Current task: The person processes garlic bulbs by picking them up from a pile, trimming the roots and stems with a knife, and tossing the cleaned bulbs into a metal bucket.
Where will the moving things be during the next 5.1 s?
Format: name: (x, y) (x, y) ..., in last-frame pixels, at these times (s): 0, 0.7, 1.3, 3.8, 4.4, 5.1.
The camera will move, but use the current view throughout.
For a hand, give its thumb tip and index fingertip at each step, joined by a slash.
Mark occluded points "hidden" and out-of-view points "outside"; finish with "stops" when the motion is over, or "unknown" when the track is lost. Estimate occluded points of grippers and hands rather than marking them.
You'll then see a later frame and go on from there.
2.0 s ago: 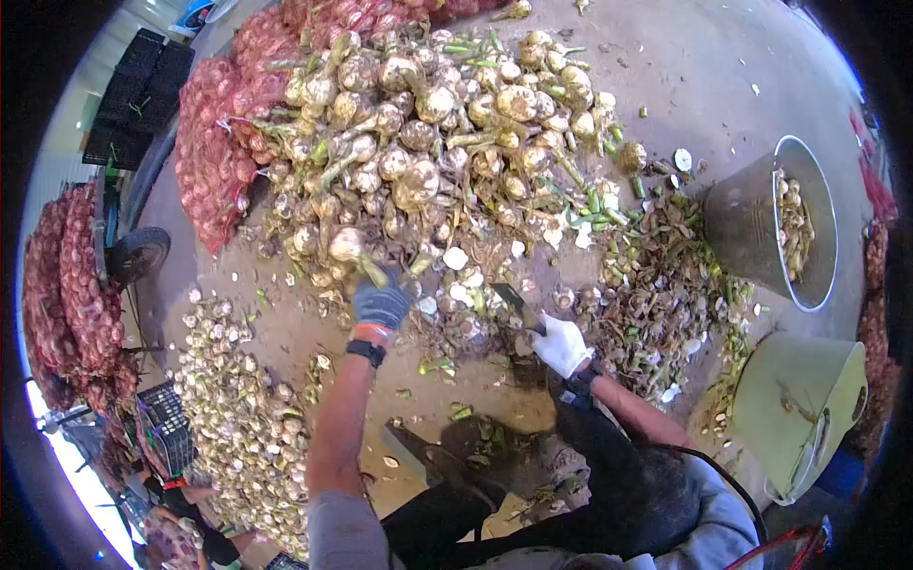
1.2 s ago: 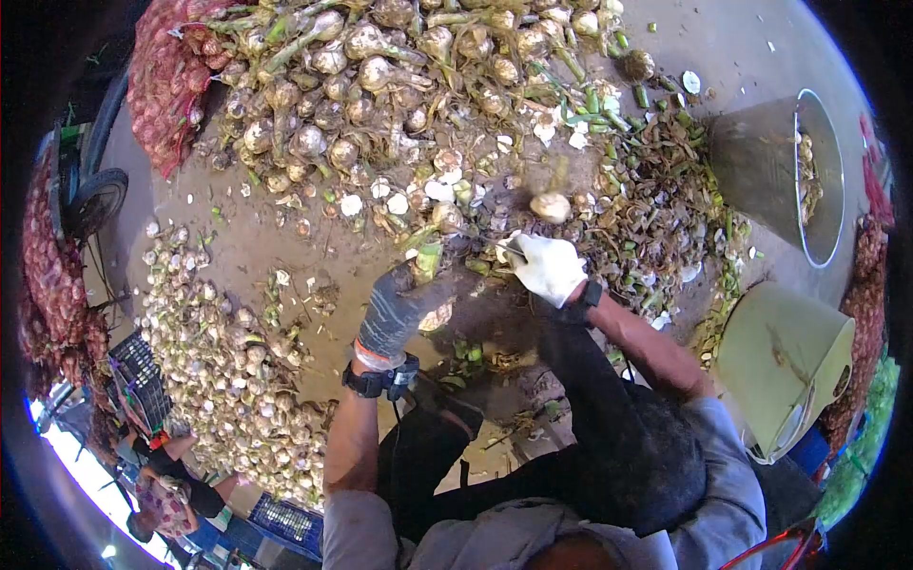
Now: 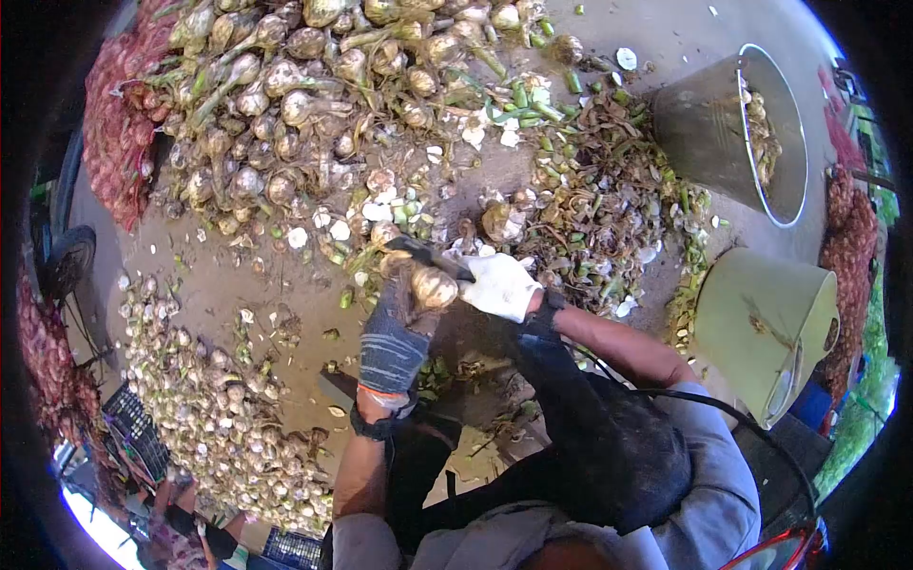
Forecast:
dark-bladed knife: (435, 259) (418, 309) (454, 247) (511, 201) (459, 243) (437, 238)
garlic bulb with thick stem: (434, 288) (421, 311) hidden hidden hidden hidden
garlic bulb: hidden hidden hidden hidden (462, 273) (435, 264)
left hand: (442, 315)/(410, 269) (443, 319)/(429, 297) (372, 259)/(357, 239) (353, 266)/(353, 257) (471, 255)/(460, 241) (440, 283)/(416, 251)
right hand: (459, 288)/(464, 274) (459, 307)/(463, 300) (475, 274)/(487, 264) (513, 235)/(514, 231) (497, 252)/(498, 236) (470, 261)/(475, 246)

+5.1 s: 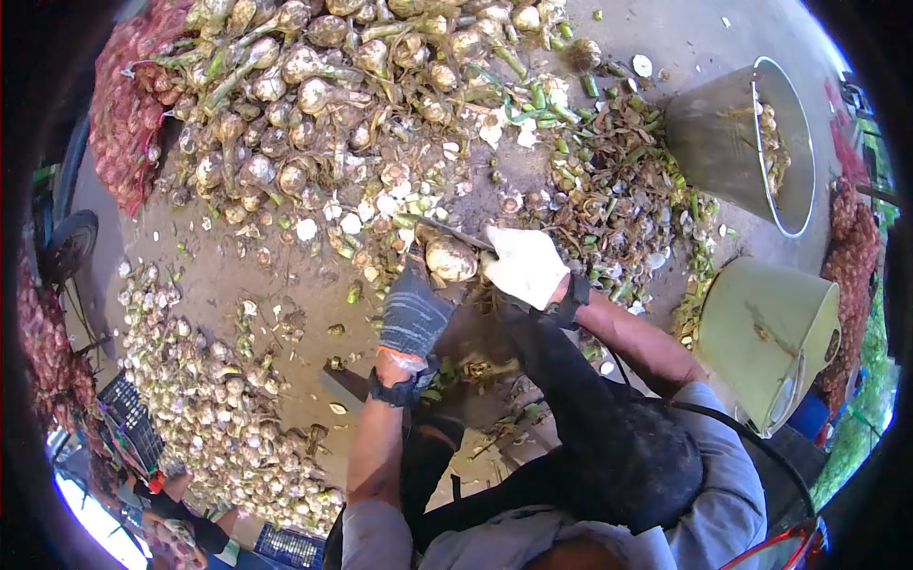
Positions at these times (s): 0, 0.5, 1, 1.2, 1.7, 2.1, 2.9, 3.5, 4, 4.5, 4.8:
dark-bladed knife: (454, 234) (436, 281) (491, 241) (486, 244) (467, 231) (461, 216) (434, 265) (442, 274) (458, 270) (442, 295) (479, 278)
garlic bulb: (451, 261) (431, 268) (219, 364) hidden hidden hidden hidden hidden hidden hidden hidden
bunch of garlic bulbs: hidden hidden hidden hidden (251, 19) (357, 127) (430, 289) (424, 306) (419, 300) (435, 312) (435, 309)
left hand: (455, 280)/(431, 247) (450, 295)/(446, 277) (242, 338)/(233, 336) (198, 296)/(197, 279) (256, 87)/(242, 73) (332, 183)/(335, 156) (440, 307)/(413, 272) (435, 316)/(429, 295) (441, 321)/(430, 291) (444, 313)/(437, 281) (403, 292)/(419, 274)
right hand: (487, 258)/(492, 244) (484, 288)/(481, 266) (512, 252)/(518, 247) (496, 260)/(501, 249) (488, 250)/(496, 246) (483, 245)/(490, 231) (461, 282)/(462, 265) (486, 280)/(485, 266) (487, 279)/(491, 269) (477, 303)/(471, 282) (493, 290)/(490, 275)

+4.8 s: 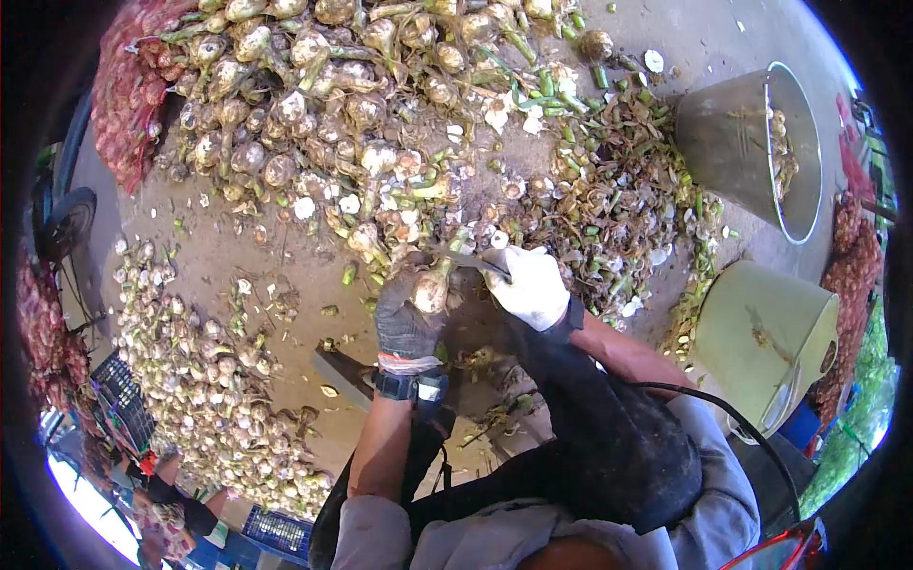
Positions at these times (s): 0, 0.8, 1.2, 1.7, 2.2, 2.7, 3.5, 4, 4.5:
dark-bladed knife: (478, 262) (456, 234) (394, 272) (436, 237) (451, 266) (490, 203) (443, 237) (462, 212) (462, 232)
garlic bulb with green stem: (362, 238) (363, 235) (389, 286) (410, 269) (425, 287) hidden hidden hidden hidden
garlic bulbs with stems: hidden hidden hidden hidden hidden (442, 199) (422, 285) (434, 262) (423, 280)
left hand: (399, 273)/(417, 256) (377, 251)/(351, 235) (407, 280)/(398, 268) (412, 289)/(400, 257) (400, 280)/(418, 258) (439, 215)/(434, 193) (440, 268)/(443, 245) (440, 269)/(440, 244) (379, 263)/(408, 228)
right hand: (491, 276)/(489, 260) (478, 261)/(487, 250) (442, 267)/(442, 258) (470, 257)/(475, 249) (471, 277)/(473, 259) (497, 233)/(504, 225) (483, 242)/(481, 225) (483, 240)/(494, 234) (476, 258)/(480, 245)

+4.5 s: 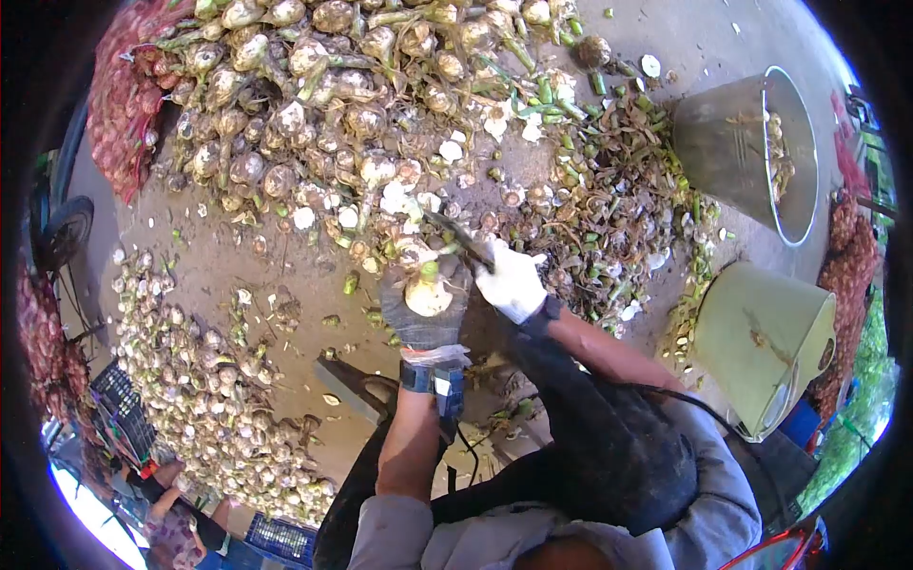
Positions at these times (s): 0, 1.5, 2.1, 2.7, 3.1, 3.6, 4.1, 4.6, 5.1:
dark-bladed knife: (464, 242) (405, 263) (430, 272) (467, 258) (471, 250) (457, 226) (453, 228) (461, 226) (428, 257)
long-stemmed garlic bulb: (378, 170) (402, 274) (407, 281) (437, 274) (444, 272) hidden hidden hidden hidden
garlic bulb: hidden hidden hidden hidden hidden hidden (394, 240) (421, 272) (433, 269)
left hand: (383, 276)/(411, 240) (412, 268)/(403, 253) (379, 291)/(391, 270) (444, 286)/(427, 250) (431, 284)/(448, 262) (227, 193)/(218, 172) (410, 248)/(394, 230) (435, 278)/(423, 258) (450, 287)/(445, 272)
right hand: (478, 268)/(482, 255) (458, 254)/(456, 244) (480, 265)/(479, 254) (473, 270)/(476, 255) (488, 266)/(489, 248) (480, 253)/(489, 244) (472, 244)/(480, 237) (465, 267)/(470, 265) (432, 280)/(448, 255)

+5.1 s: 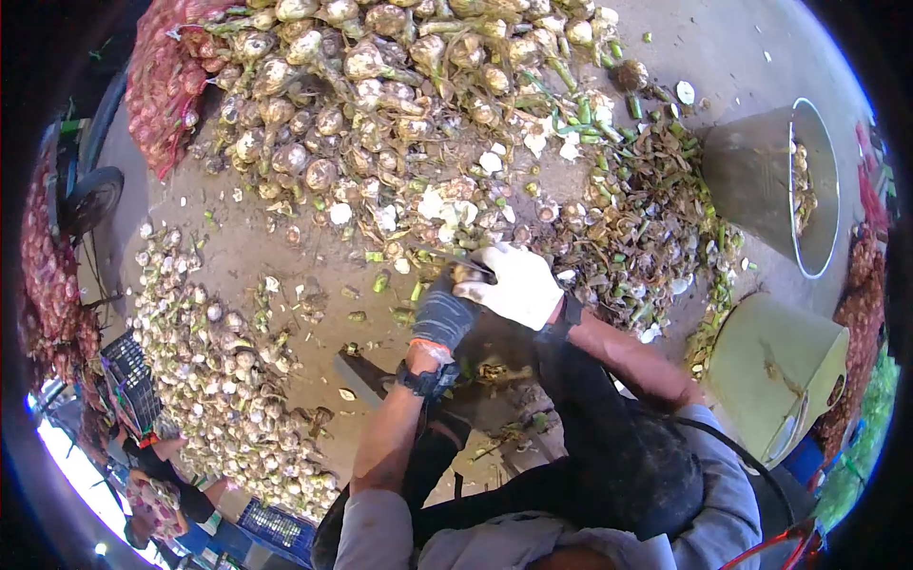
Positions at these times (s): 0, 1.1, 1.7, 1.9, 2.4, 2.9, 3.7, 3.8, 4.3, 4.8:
dark-bladed knife: (464, 262) (503, 250) (440, 253) (449, 262) (482, 240) (491, 253) (498, 244) (502, 241) (515, 237) (464, 268)
pair of garlic bulbs: hidden (376, 187) (407, 266) (412, 276) (459, 275) (365, 285) hidden hidden hidden hidden
white garlic bulb: hidden hidden hidden hidden hidden hidden (371, 73) (381, 89) stops
muddy garlic bulbs: hidden hidden hidden hidden hidden hidden hidden hidden (449, 167) (460, 285)
left hand: (480, 294)/(476, 279) (374, 203)/(357, 183) (428, 277)/(427, 263) (437, 289)/(436, 267) (469, 293)/(460, 269) (368, 306)/(371, 273) (389, 129)/(389, 99) (399, 151)/(392, 120) (427, 196)/(425, 176) (469, 281)/(470, 270)
right hand: (465, 285)/(483, 262) (517, 272)/(526, 265) (485, 260)/(492, 251) (493, 268)/(495, 257) (503, 267)/(512, 260) (511, 274)/(522, 263) (513, 271)/(525, 265) (513, 269)/(523, 262) (522, 269)/(528, 264) (504, 282)/(506, 266)

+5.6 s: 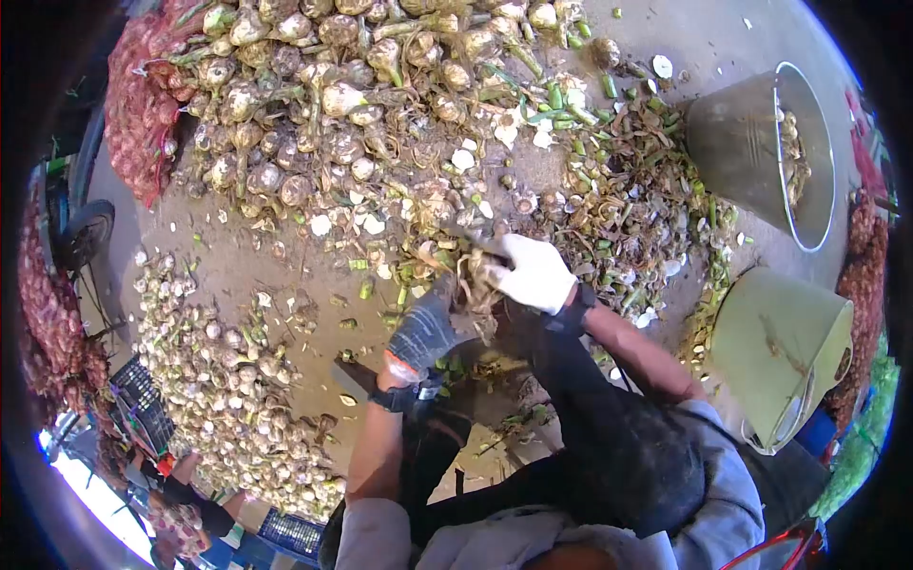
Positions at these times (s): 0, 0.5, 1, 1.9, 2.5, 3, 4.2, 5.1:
dark-bladed knife: (478, 245) (452, 283) (467, 286) (510, 217) (440, 269) (458, 270) (493, 251) (473, 211)
muddy garlic bulbs: (478, 276) (452, 277) (457, 291) hidden hidden hidden hidden hidden
pair of garlic bulbs: hidden hidden hidden (432, 225) (414, 289) (427, 281) (212, 342) hidden
left hand: (481, 320)/(462, 266) (464, 298)/(466, 281) (470, 301)/(469, 281) (410, 233)/(412, 204) (443, 297)/(449, 290) (432, 297)/(458, 288) (213, 362)/(215, 324) (418, 257)/(408, 226)
right hand: (486, 265)/(488, 245) (496, 296)/(496, 278) (505, 283)/(505, 273) (523, 245)/(530, 238) (489, 279)/(490, 261) (507, 264)/(510, 250) (509, 265)/(519, 258) (493, 236)/(502, 229)

